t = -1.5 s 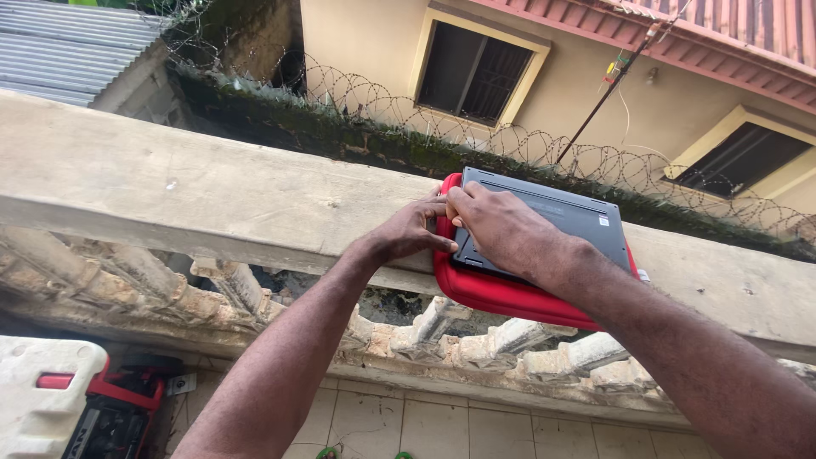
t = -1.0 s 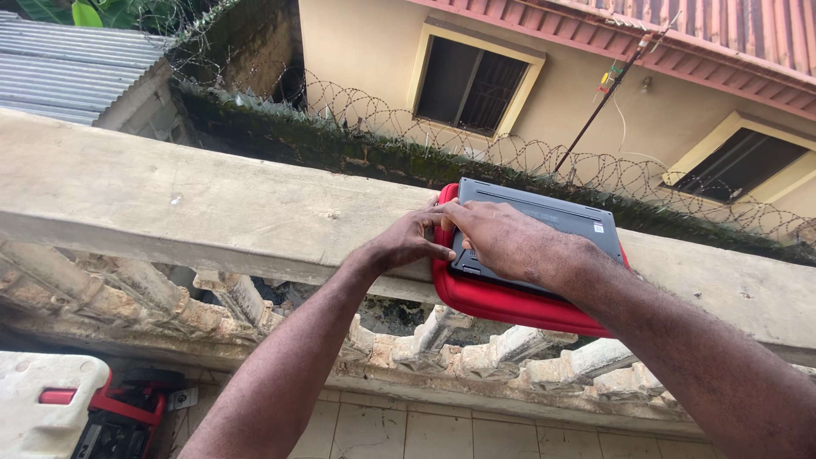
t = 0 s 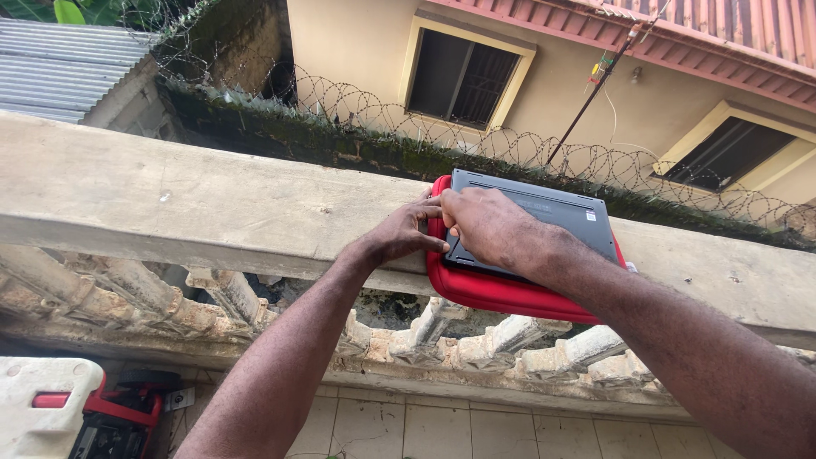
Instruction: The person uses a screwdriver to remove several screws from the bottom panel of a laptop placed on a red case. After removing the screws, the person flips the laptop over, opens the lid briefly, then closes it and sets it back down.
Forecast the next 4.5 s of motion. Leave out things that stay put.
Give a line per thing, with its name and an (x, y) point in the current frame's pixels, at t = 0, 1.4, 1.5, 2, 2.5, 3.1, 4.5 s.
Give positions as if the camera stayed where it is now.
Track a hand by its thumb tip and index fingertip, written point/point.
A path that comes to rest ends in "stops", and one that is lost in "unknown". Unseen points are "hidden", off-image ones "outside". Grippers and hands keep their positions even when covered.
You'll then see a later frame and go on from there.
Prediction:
small thin screwdriver: hidden hidden hidden (535, 267) (601, 295) (506, 283) (638, 375)
left hand: (449, 254)/(460, 214) (448, 253)/(455, 222) (449, 251)/(456, 233) (462, 254)/(468, 219) (449, 245)/(463, 212) (446, 214)/(444, 196) (535, 240)/(504, 204)
right hand: (452, 230)/(454, 221) (449, 233)/(441, 221) (439, 236)/(440, 225) (520, 268)/(507, 266) (593, 318)/(595, 294) (514, 292)/(517, 260) (624, 372)/(609, 355)

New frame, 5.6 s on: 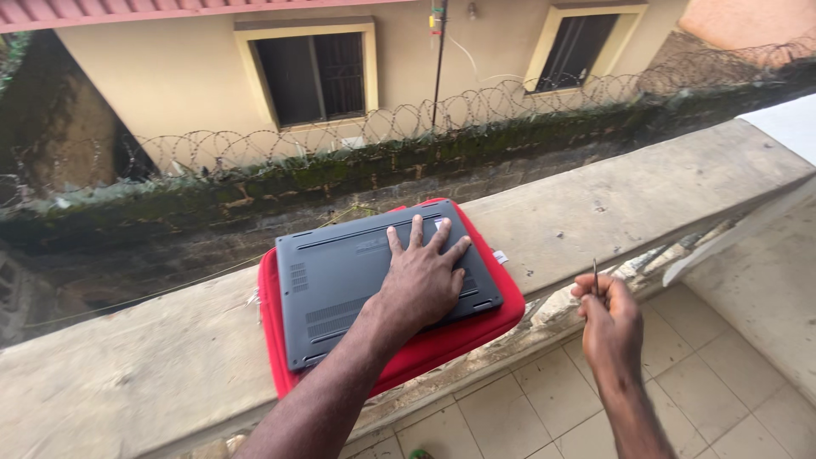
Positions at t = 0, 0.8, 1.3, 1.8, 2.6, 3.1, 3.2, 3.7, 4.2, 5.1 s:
small thin screwdriver: (595, 280) (588, 223) (594, 218) (594, 217) (594, 217) (598, 216) (602, 214) (565, 225) (401, 290) (396, 287)
tiny laptop screw: hidden hidden hidden hidden hidden hidden (563, 215) (509, 263) (378, 290) (358, 281)
left hand: (463, 274)/(464, 238) (560, 241)/(549, 243) (548, 228)/(549, 239) (552, 233)/(555, 234) (561, 238)/(556, 237) (554, 217)/(558, 224) (561, 214)/(558, 216) (505, 266)/(504, 264) (368, 294)/(373, 291) (357, 286)/(366, 285)
right hand: (587, 292)/(579, 280) (577, 232)/(575, 226) (583, 219)/(578, 215) (586, 218)/(580, 215) (587, 218)/(580, 216) (595, 215)/(585, 214) (599, 209)/(588, 210) (541, 221)/(534, 205) (410, 299)/(398, 283) (389, 299)/(360, 279)

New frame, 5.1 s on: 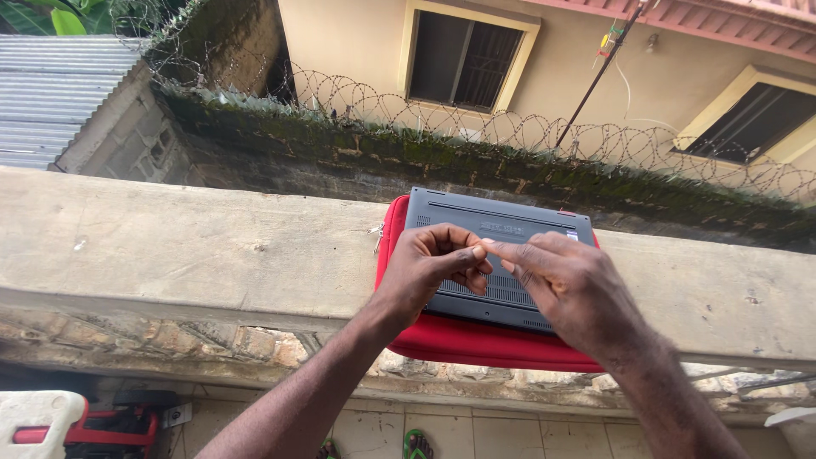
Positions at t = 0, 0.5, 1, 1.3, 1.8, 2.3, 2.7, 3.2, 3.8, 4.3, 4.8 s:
small thin screwdriver: (520, 264) (547, 260) (520, 265) (513, 262) (503, 261) (499, 263) (496, 265) (498, 267) (431, 217) (497, 250) (507, 246)
tiny laptop screw: (485, 244) (507, 251) (499, 267) hidden hidden hidden hidden hidden hidden hidden hidden
left hand: (477, 248)/(482, 251) (480, 253)/(481, 238) (489, 273)/(486, 232) (490, 272)/(486, 230) (491, 271)/(484, 230) (490, 273)/(481, 228) (491, 273)/(482, 229) (491, 275)/(483, 225) (505, 259)/(483, 204) (495, 276)/(496, 265) (495, 282)/(500, 260)
right hand: (507, 272)/(488, 242) (530, 264)/(506, 251) (521, 265)/(501, 266) (521, 263)/(501, 268) (519, 260)/(503, 268) (512, 261)/(505, 265) (512, 261)/(507, 265) (505, 266)/(497, 258) (431, 218)/(458, 188) (509, 249)/(482, 233) (520, 243)/(501, 228)

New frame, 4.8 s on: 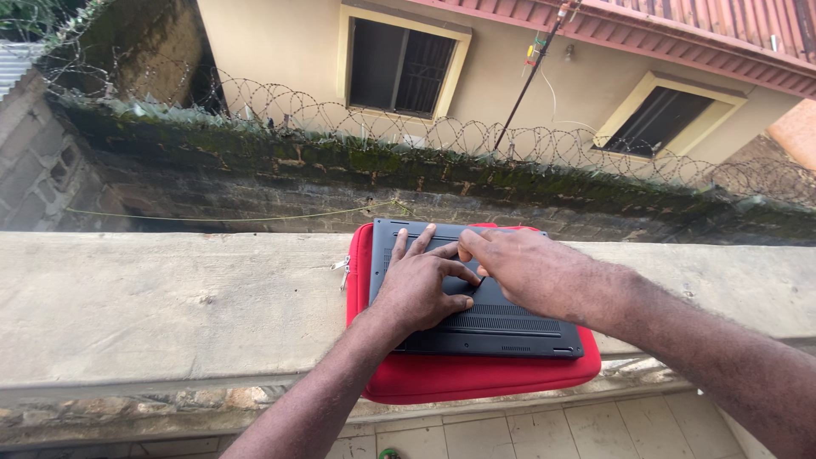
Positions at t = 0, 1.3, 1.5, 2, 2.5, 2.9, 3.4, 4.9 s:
small thin screwdriver: (482, 277) (470, 262) (470, 260) (479, 268) (587, 306) (628, 329) (690, 326) (691, 288)
left hand: (470, 310)/(472, 286) (474, 309)/(477, 281) (474, 309)/(477, 281) (475, 308)/(477, 280) (472, 304)/(471, 293) (529, 335)/(493, 280) (577, 379)/(536, 294) (667, 310)/(657, 307)
right hand: (496, 273)/(475, 258) (485, 272)/(467, 251) (486, 274)/(473, 253) (480, 273)/(473, 252) (609, 305)/(603, 295) (652, 332)/(650, 323) (720, 327)/(719, 334) (693, 303)/(696, 287)

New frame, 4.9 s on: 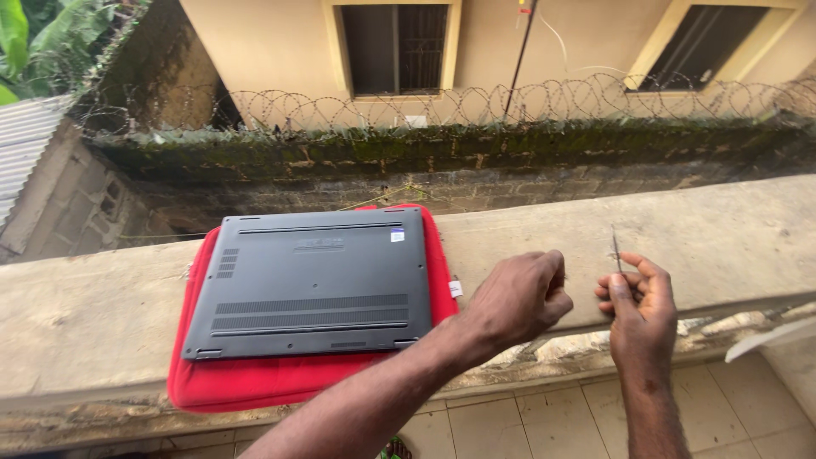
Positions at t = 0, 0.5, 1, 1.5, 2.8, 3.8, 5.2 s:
small thin screwdriver: (618, 260) (375, 279) (223, 223) (230, 222) (240, 217) (248, 215) (241, 208)
tiny laptop screw: hidden (349, 306) (235, 236) (242, 264) (243, 271) (240, 274) (232, 275)
left hand: (557, 292)/(547, 289) (336, 306)/(341, 300) (227, 237)/(237, 238) (239, 262)/(235, 271) (234, 273)/(236, 268) (231, 276)/(235, 269) (228, 290)/(236, 267)
right hand: (619, 278)/(626, 258) (373, 323)/(366, 306) (216, 245)/(228, 246) (236, 259)/(242, 250) (237, 289)/(254, 238) stops

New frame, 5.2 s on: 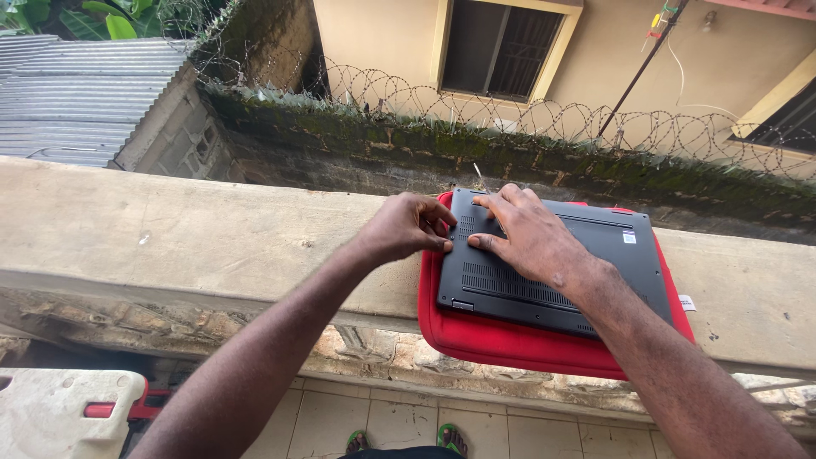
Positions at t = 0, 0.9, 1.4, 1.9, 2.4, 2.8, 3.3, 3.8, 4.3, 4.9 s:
small thin screwdriver: (481, 176) (487, 217) (460, 219) (454, 221) (452, 220) (444, 223) (445, 215) (443, 218) (434, 204) (442, 210)
left hand: (450, 247)/(453, 228) (458, 258)/(463, 220) (457, 257)/(461, 218) (456, 256)/(458, 217) (454, 256)/(455, 213) stops
right hand: (469, 244)/(479, 200) (502, 224)/(494, 217) (472, 214)/(459, 214) (471, 211)/(459, 214) (461, 219)/(456, 218) (430, 209)/(432, 195) (438, 218)/(439, 196) (435, 208)/(442, 188) (429, 198)/(435, 189) (434, 213)/(446, 202)

